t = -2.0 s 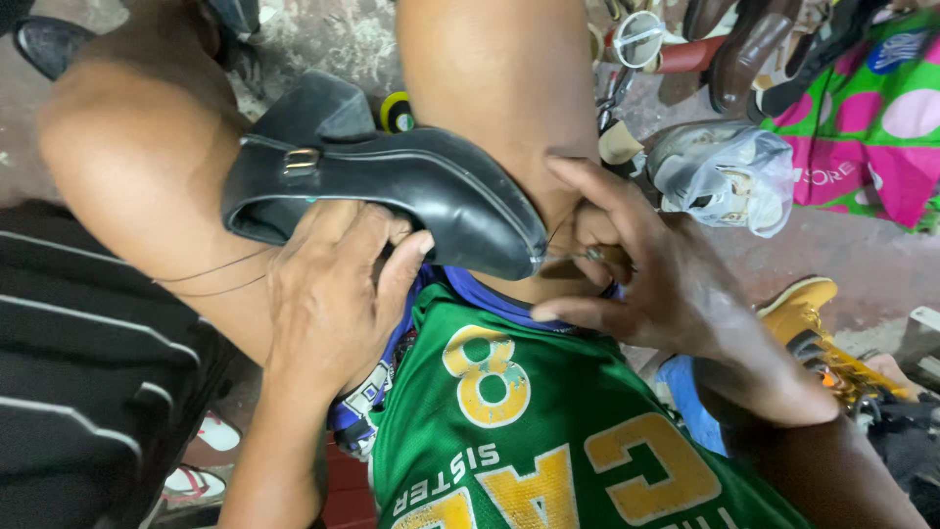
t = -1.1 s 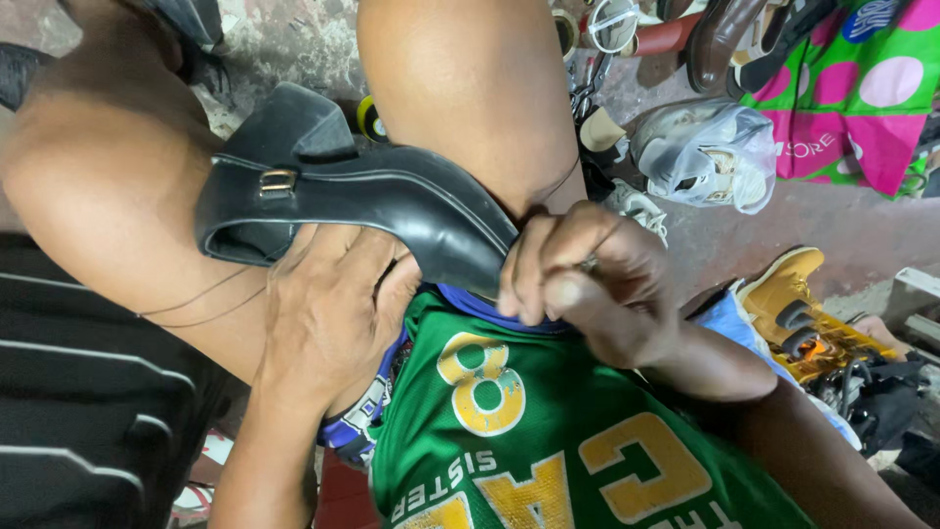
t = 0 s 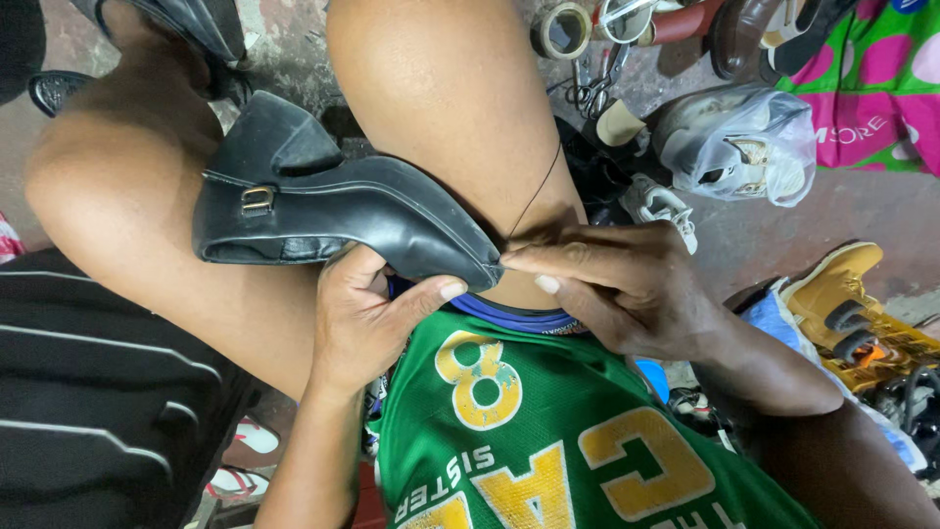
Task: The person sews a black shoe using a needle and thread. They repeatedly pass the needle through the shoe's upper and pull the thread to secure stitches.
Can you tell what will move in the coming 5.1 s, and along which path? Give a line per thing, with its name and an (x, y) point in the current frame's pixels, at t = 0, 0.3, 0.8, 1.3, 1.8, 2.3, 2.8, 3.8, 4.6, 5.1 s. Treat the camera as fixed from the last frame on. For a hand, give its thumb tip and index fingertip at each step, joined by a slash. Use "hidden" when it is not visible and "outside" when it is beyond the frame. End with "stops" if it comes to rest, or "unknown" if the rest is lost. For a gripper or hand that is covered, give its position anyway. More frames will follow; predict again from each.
black heeled shoe with buckle: (338, 206) (342, 203) (336, 214) (328, 213) (316, 211) (337, 216) (354, 207) (433, 154) (430, 133) (417, 119)
sewing awl with brass handle: hidden hidden hidden hidden (532, 237) (561, 229) (573, 223) (579, 183) hidden hidden
black thread: (538, 191) (538, 191) (538, 191) (538, 191) (242, 314) hidden hidden hidden hidden hidden
left hand: (462, 283)/(451, 258) (468, 282)/(456, 256) (478, 282)/(432, 244) (478, 272)/(428, 246) (235, 325)/(238, 333) (371, 285)/(340, 272) (367, 317)/(351, 310) (470, 214)/(460, 233) (487, 187)/(483, 204) (500, 177)/(511, 175)
right hand: (550, 276)/(518, 255) (560, 275)/(519, 245) (559, 284)/(516, 239) (537, 258)/(505, 243) (506, 245)/(517, 239) (529, 245)/(533, 226) (537, 246)/(544, 227) (538, 245)/(545, 223) unknown

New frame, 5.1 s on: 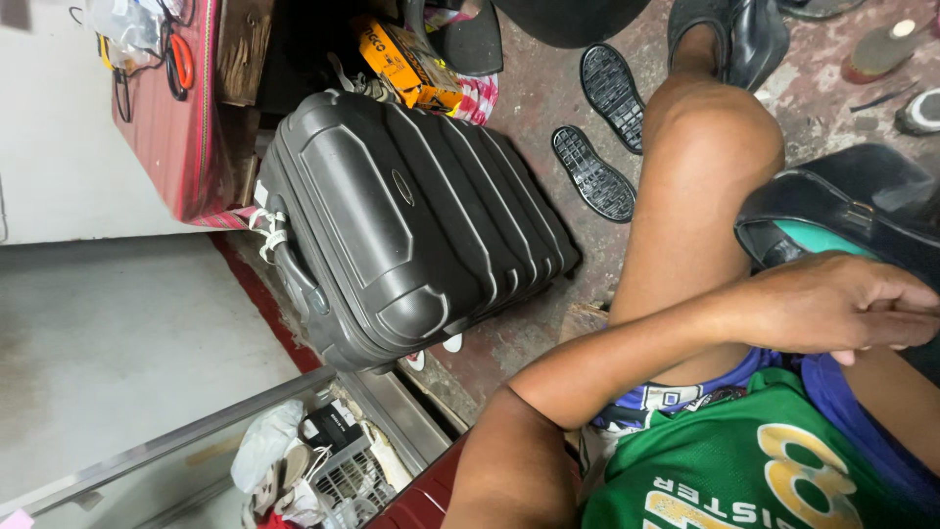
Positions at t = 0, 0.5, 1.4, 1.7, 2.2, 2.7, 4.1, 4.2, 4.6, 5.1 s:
black heeled shoe with buckle: (881, 235) (823, 263) (815, 269) (781, 260) (868, 277) (824, 270) (769, 276) (774, 271) (792, 273) (791, 271)
black thread: hidden hidden outside outside (927, 431) (818, 443) (656, 278) (650, 271) (647, 253) (724, 283)
left hand: (926, 335)/(923, 343) (817, 326)/(822, 313) outside (916, 375)/outside outside (935, 492)/outside (587, 221)/(536, 252) (592, 227)/(550, 245) (775, 339)/(784, 313) (785, 336)/(782, 317)

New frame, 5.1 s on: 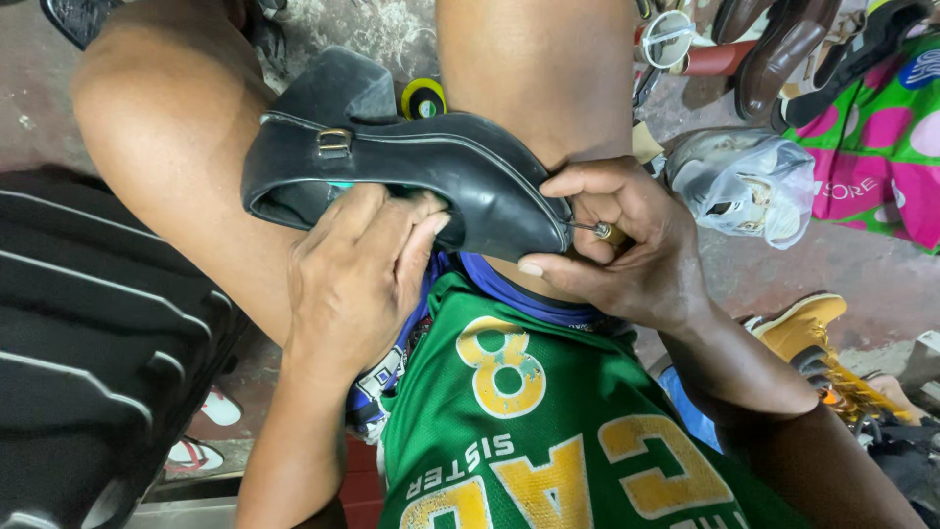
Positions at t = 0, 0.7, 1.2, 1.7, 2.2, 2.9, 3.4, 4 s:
black heeled shoe with buckle: (404, 162) (407, 158) (402, 150) (405, 146) (403, 159) (398, 161) (385, 169) (384, 140)
sewing awl with brass handle: (604, 231) (596, 231) (587, 219) (576, 206) (569, 218) (561, 233) hidden hidden
black thread: (319, 240) (457, 210) (600, 159) (606, 160) (612, 161) (612, 161) (612, 161) hidden
left hand: (441, 227)/(426, 213) (419, 213)/(389, 262) (453, 227)/(447, 205) (455, 227)/(443, 221) (523, 256)/(511, 229) (524, 257)/(502, 221) (518, 254)/(484, 218) (510, 235)/(477, 190)
right hand: (531, 263)/(554, 189) (527, 285)/(566, 181) (585, 236)/(583, 252) (533, 190)/(549, 224) (624, 237)/(603, 205) (609, 255)/(564, 212) (610, 250)/(562, 207) (546, 214)/(561, 204)

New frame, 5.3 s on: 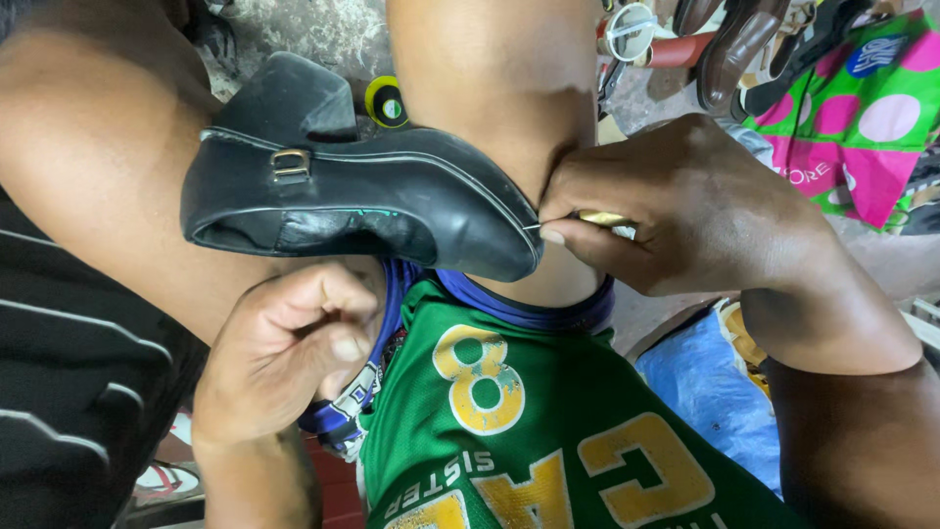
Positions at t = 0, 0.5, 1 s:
left hand: (359, 323)/(354, 340) (320, 250)/(355, 264) (360, 307)/(357, 303)
right hand: (557, 237)/(560, 220) (567, 221)/(564, 221) (567, 221)/(571, 221)

